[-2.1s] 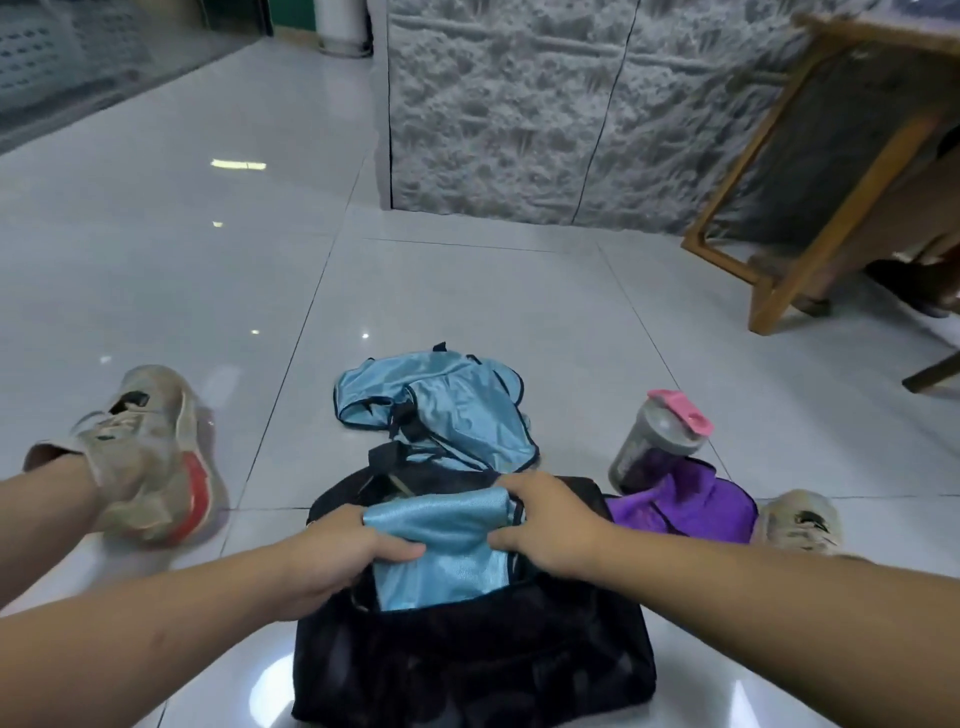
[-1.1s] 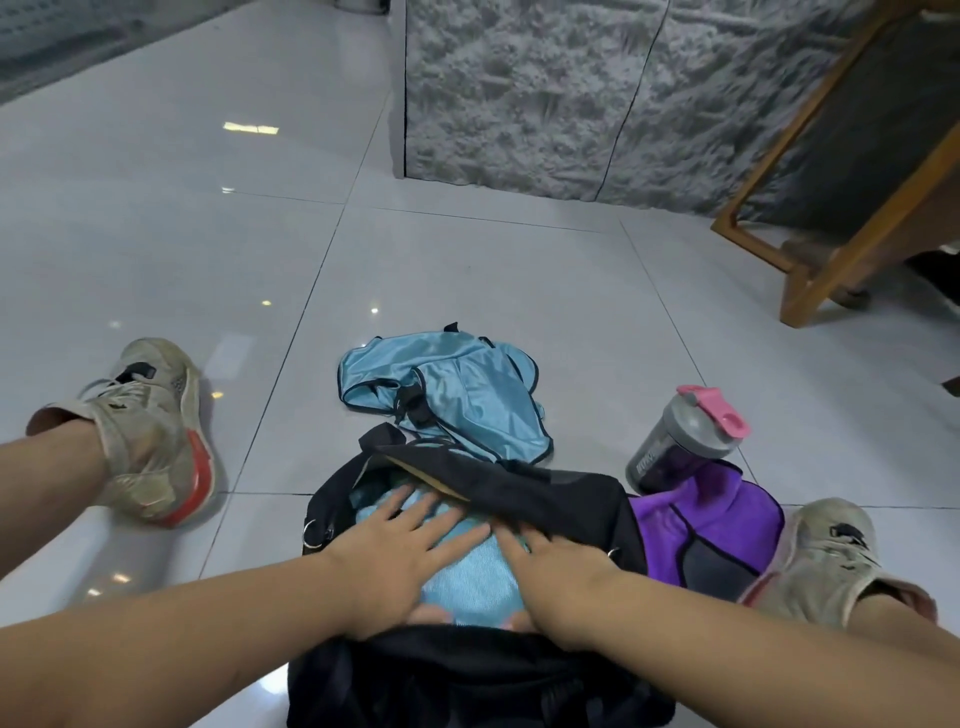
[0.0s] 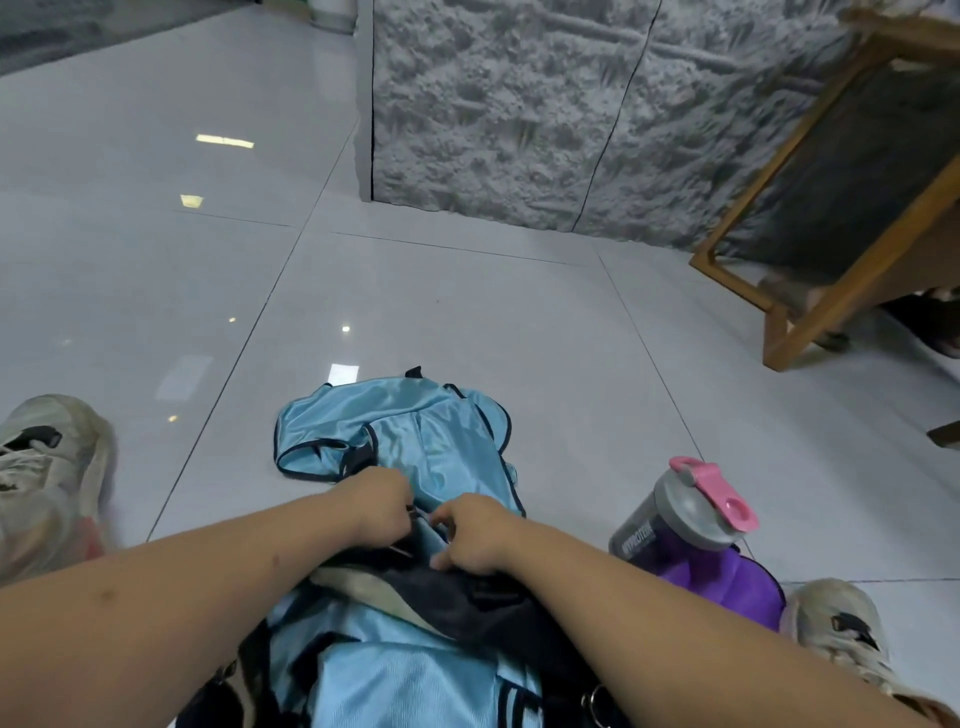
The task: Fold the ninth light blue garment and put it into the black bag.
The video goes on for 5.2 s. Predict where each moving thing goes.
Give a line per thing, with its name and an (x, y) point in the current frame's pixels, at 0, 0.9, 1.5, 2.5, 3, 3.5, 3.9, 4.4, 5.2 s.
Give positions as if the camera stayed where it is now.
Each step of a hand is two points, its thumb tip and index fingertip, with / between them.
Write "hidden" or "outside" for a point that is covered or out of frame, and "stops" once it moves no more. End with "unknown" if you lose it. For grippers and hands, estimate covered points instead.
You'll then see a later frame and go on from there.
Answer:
light blue vest with black trim: (447, 465) (435, 459) (547, 294) (486, 223) (463, 269) (496, 272) (518, 293) (499, 333) (556, 258)
left hand: (401, 519)/(391, 526) (482, 253)/(449, 237) (515, 141)/(533, 60) outside outside outside (219, 27)/(200, 37) outside outside
right hand: (432, 564)/(430, 525) (501, 330)/(471, 339) (609, 105)/(586, 110) (649, 314)/(635, 328) (690, 296)/(727, 296) (822, 74)/(844, 95) (830, 69)/(834, 64) outside/(786, 40) outside/(579, 15)

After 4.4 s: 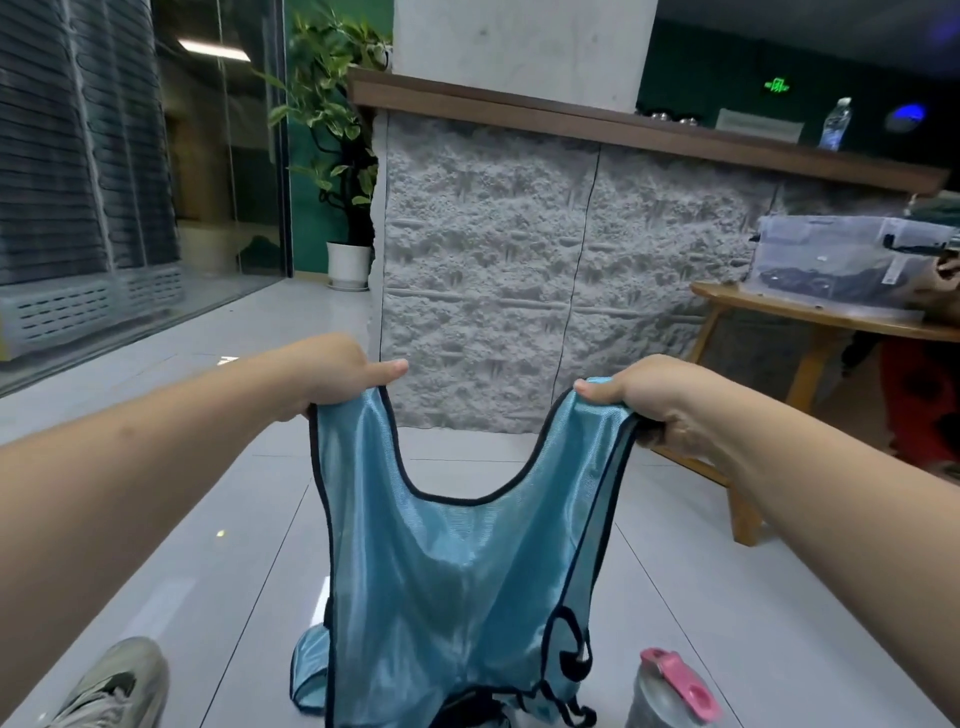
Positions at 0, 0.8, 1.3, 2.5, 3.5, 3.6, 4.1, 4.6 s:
light blue vest with black trim: (458, 593) (466, 576) (475, 579) (507, 520) (481, 535) (491, 538) (509, 526) (524, 526)
left hand: (407, 361)/(345, 405) (496, 370)/(466, 389) (499, 300)/(505, 403) (491, 499)/(493, 492) (460, 473)/(486, 461) (464, 470)/(487, 462) (491, 474)/(494, 460) (478, 475)/(475, 438)
right hand: (568, 388)/(595, 399) (488, 384)/(493, 407) (471, 445)/(499, 437) (579, 356)/(547, 328) (633, 321)/(608, 289) (636, 313)/(612, 286) (633, 331)/(610, 297) (623, 325)/(610, 292)

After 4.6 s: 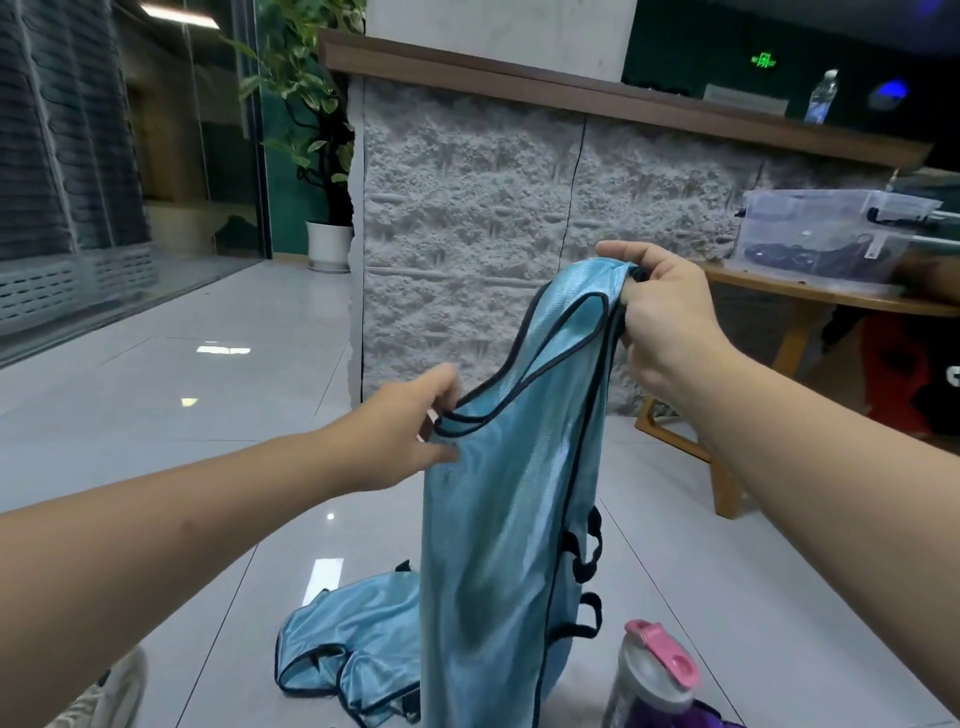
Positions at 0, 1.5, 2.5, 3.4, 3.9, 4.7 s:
light blue vest with black trim: (507, 503) (443, 484) (456, 488) (513, 457) (485, 517) (470, 543)
left hand: (460, 453)/(455, 414) (422, 403)/(401, 391) (471, 275)/(464, 295) (385, 270)/(418, 301) (433, 371)/(460, 352) (449, 424)/(421, 433)
right hand: (608, 295)/(596, 260) (618, 320)/(595, 312) (533, 383)/(465, 441) (553, 329)/(524, 352) (539, 376)/(536, 381) (547, 438)/(563, 442)

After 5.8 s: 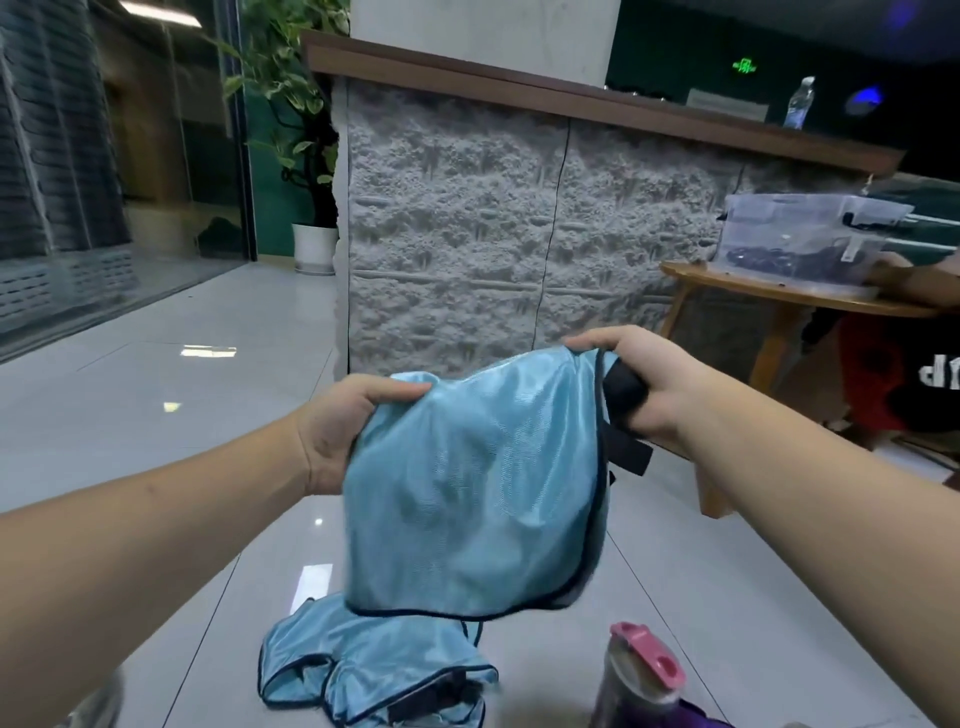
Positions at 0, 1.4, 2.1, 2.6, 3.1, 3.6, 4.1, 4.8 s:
light blue vest with black trim: (477, 488) (471, 488) (456, 507) (462, 479) (466, 465) (465, 482) (449, 598) outside
left hand: (439, 398)/(459, 402) (422, 477)/(430, 443) (444, 422)/(446, 435) (338, 313)/(437, 382) (440, 447)/(454, 434) (422, 416)/(436, 460) (406, 590)/(425, 572) outside
right hand: (558, 354)/(546, 368) (509, 440)/(509, 399) (527, 537)/(523, 512) (468, 433)/(446, 421) (506, 437)/(484, 422) (532, 400)/(486, 440) (497, 607)/(482, 550) outside

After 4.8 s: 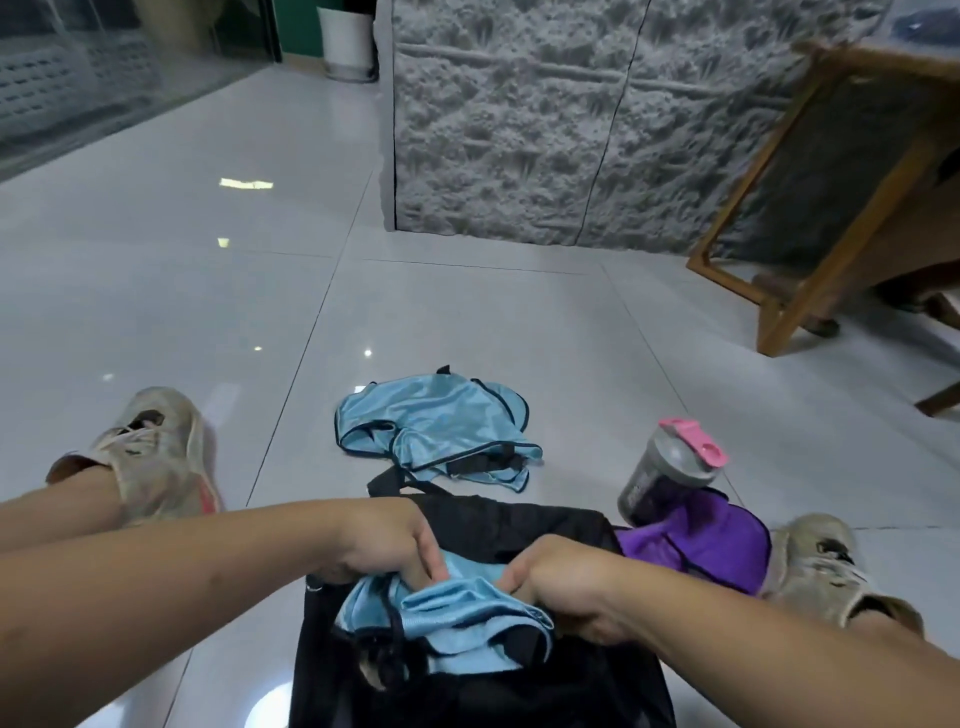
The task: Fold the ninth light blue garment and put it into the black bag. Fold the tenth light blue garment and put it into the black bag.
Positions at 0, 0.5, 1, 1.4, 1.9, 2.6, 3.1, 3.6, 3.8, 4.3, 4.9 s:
light blue vest with black trim: (450, 615) (465, 551) (454, 585) (451, 591) (452, 548) stops
light blue vest with black trim: (435, 428) (435, 428) (435, 428) (435, 428) (435, 428) (437, 405) (461, 409) (467, 411) (460, 422) (483, 433) (485, 402)
left hand: (422, 596)/(443, 594) (439, 522)/(465, 509) (464, 605)/(456, 516) (460, 618)/(450, 522) (456, 531)/(431, 543) (422, 482)/(433, 489) (471, 396)/(479, 394) (433, 352)/(438, 358) (395, 361)/(396, 371) (473, 442)/(473, 424) (489, 387)/(487, 383)
right hand: (531, 627)/(497, 627) (504, 570)/(494, 524) (456, 604)/(475, 531) (455, 613)/(462, 542) (487, 557)/(469, 568) (531, 475)/(526, 478) (499, 393)/(492, 359) (498, 393)/(505, 402) (505, 407)/(507, 418) (520, 489)/(535, 488) (521, 409)/(525, 404)

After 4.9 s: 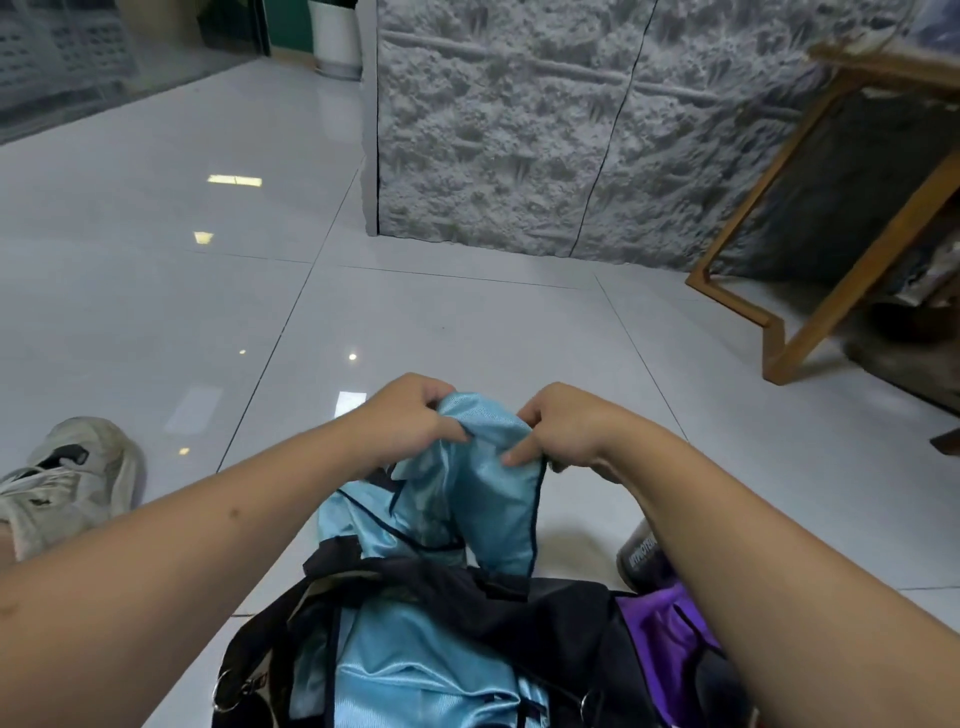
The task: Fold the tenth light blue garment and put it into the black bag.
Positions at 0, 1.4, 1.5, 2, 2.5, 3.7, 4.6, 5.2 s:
light blue vest with black trim: (458, 483) (488, 325) (479, 345) (448, 429) (501, 418) (475, 448) (462, 411) (437, 411)
left hand: (468, 439)/(466, 432) (513, 379)/(504, 353) (500, 311)/(487, 319) (464, 196)/(474, 240) (508, 289)/(490, 308) (449, 225)/(484, 269) (465, 187)/(481, 137) (381, 129)/(377, 66)
right hand: (507, 467)/(512, 458) (527, 132)/(506, 134) (524, 136)/(519, 136) (517, 407)/(492, 401) (574, 311)/(529, 322) (512, 374)/(504, 382) (465, 398)/(461, 396) (563, 538)/(579, 516)

